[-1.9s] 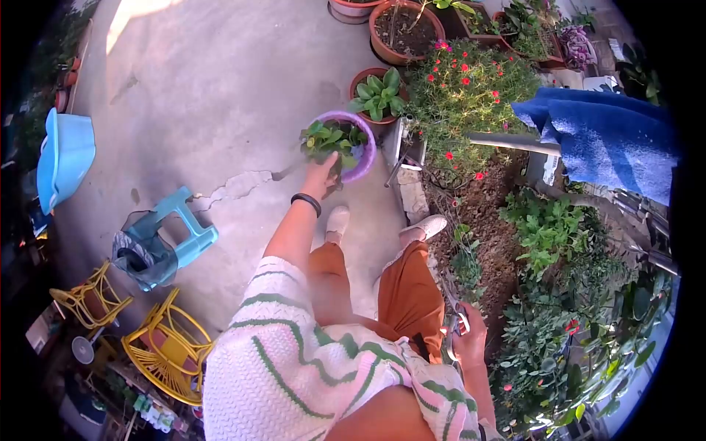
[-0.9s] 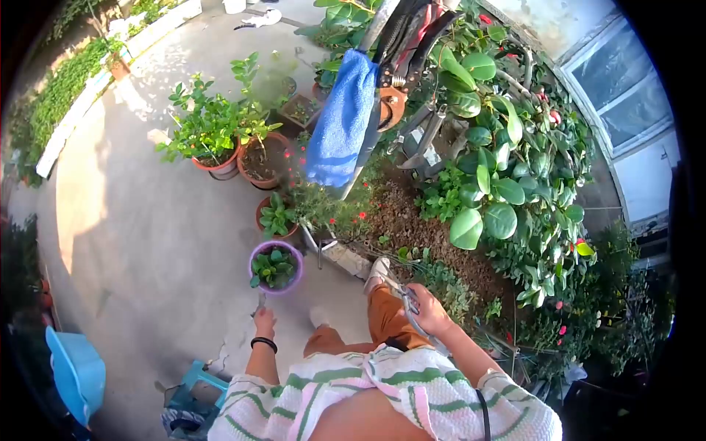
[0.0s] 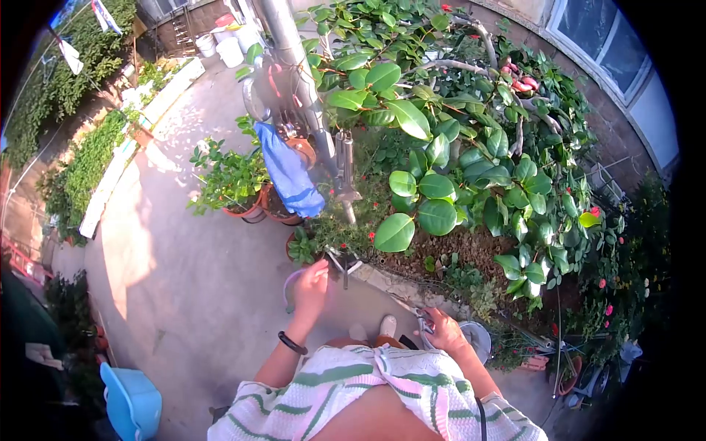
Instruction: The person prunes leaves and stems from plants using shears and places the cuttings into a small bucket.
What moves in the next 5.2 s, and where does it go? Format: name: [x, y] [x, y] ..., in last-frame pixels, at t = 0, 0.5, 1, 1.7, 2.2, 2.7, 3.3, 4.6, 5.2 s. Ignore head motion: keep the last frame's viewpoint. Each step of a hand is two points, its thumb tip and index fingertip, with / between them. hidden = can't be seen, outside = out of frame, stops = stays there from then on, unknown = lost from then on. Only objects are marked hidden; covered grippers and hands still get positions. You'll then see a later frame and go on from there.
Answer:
metal shears with grey handles: [421, 318] [468, 317] [575, 262] [425, 111] [408, 109] [565, 103] [407, 329] [355, 342] [307, 366]
sprig with a broad green leaf: [381, 77] [378, 77] [365, 69] [367, 74] [369, 79] [199, 194] [282, 298] hidden hidden
left hand: [324, 274]/[323, 262] [373, 95]/[367, 75] [352, 82]/[352, 82] [358, 85]/[352, 83] [360, 89]/[357, 84] [220, 216]/[207, 211] [283, 311]/[280, 310] [232, 381]/[225, 381] [168, 331]/[162, 330]
right hand: [414, 334]/[422, 307] [461, 330]/[470, 307] [568, 297]/[559, 238] [431, 122]/[428, 97] [419, 122]/[417, 103] [559, 114]/[551, 89] [396, 351]/[405, 322] [342, 346]/[359, 334] [295, 362]/[309, 368]

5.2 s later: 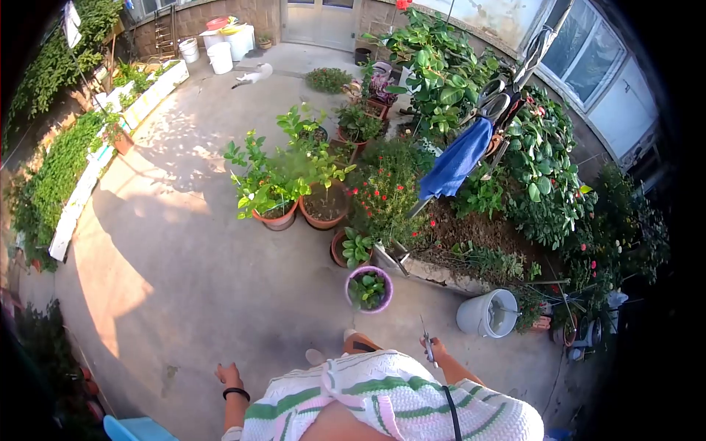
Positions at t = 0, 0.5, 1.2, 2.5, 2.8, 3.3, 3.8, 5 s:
metal shears with grey handles: [427, 342] [396, 333] [359, 321] [249, 106] [234, 138] [254, 127] [301, 74] [300, 72]
left hand: [234, 364]/[219, 364] [227, 290]/[213, 284] [169, 258]/[169, 256] [181, 124]/[179, 123] [204, 83]/[203, 82] [258, 65]/[262, 62] [330, 38]/[336, 38] [422, 37]/[442, 37]
right hand: [419, 341]/[425, 344] [389, 323]/[393, 333] [354, 308]/[359, 320] [250, 102]/[255, 103] [238, 132]/[237, 139] [259, 125]/[257, 128] [304, 72]/[307, 76] [303, 71]/[303, 76]

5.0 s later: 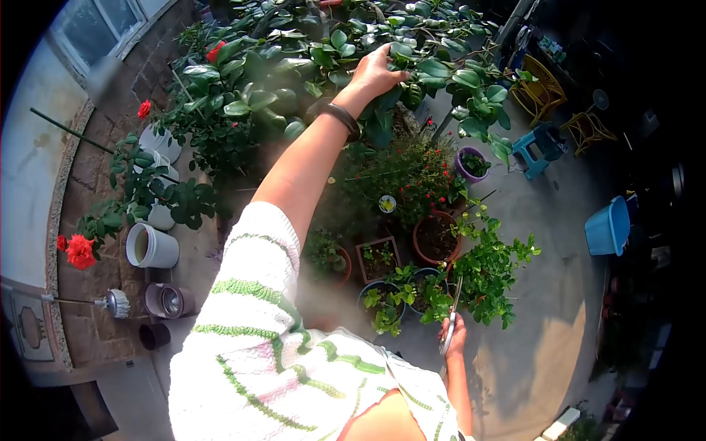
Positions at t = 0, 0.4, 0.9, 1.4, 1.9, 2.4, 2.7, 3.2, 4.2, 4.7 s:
metal shears with grey handles: [451, 320] [427, 303] [429, 293] [433, 284] [444, 190] [435, 133] [430, 118] [422, 109] [429, 129] [462, 129]
small bunch of glossy leaves: hidden hidden hidden hidden [403, 50] [394, 42] [396, 43] [394, 43] [371, 22] [443, 64]
left hand: [407, 76]/[387, 42] [401, 131]/[405, 120] [423, 139]/[421, 123] [417, 128]/[395, 80] [410, 75]/[392, 42] [393, 46]/[388, 43] [395, 47]/[391, 43] [395, 46]/[394, 43] [374, 22]/[375, 19] [442, 72]/[452, 60]
right hand: [447, 317]/[449, 312] [418, 305]/[433, 291] [417, 299]/[432, 287] [422, 291]/[438, 278] [432, 201]/[452, 180] [424, 146]/[447, 131] [422, 132]/[445, 116] [421, 123]/[436, 111] [414, 144]/[441, 133] [448, 136]/[472, 138]

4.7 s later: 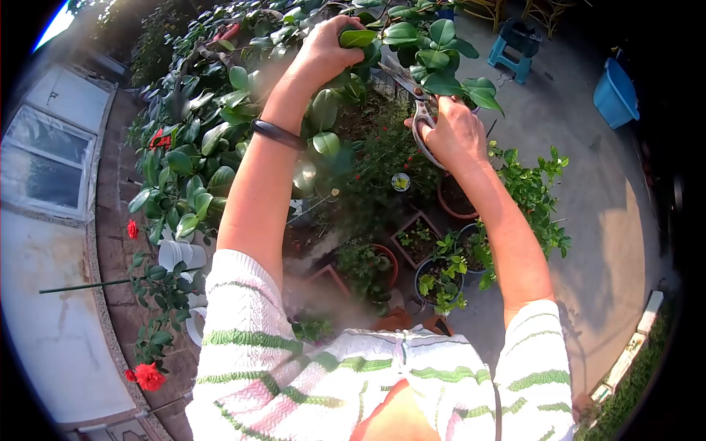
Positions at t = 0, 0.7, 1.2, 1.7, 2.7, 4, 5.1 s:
metal shears with grey handles: [420, 100] [454, 216] [389, 231] [414, 250] [415, 254] [395, 247] [222, 168]
small bunch of glossy leaves: [356, 39] [271, 230] [167, 257] [183, 148] hidden [186, 169] [179, 152]
left hand: [361, 48]/[363, 27] [286, 212]/[267, 200] [173, 242]/[168, 236] [191, 153]/[180, 138] [207, 154]/[210, 152] [192, 177]/[184, 165] [186, 160]/[183, 150]
right hand: [409, 120]/[438, 104] [447, 238]/[460, 214] [389, 255]/[387, 223] [408, 271]/[416, 242] [413, 273]/[416, 248] [400, 265]/[395, 239] [222, 185]/[236, 158]

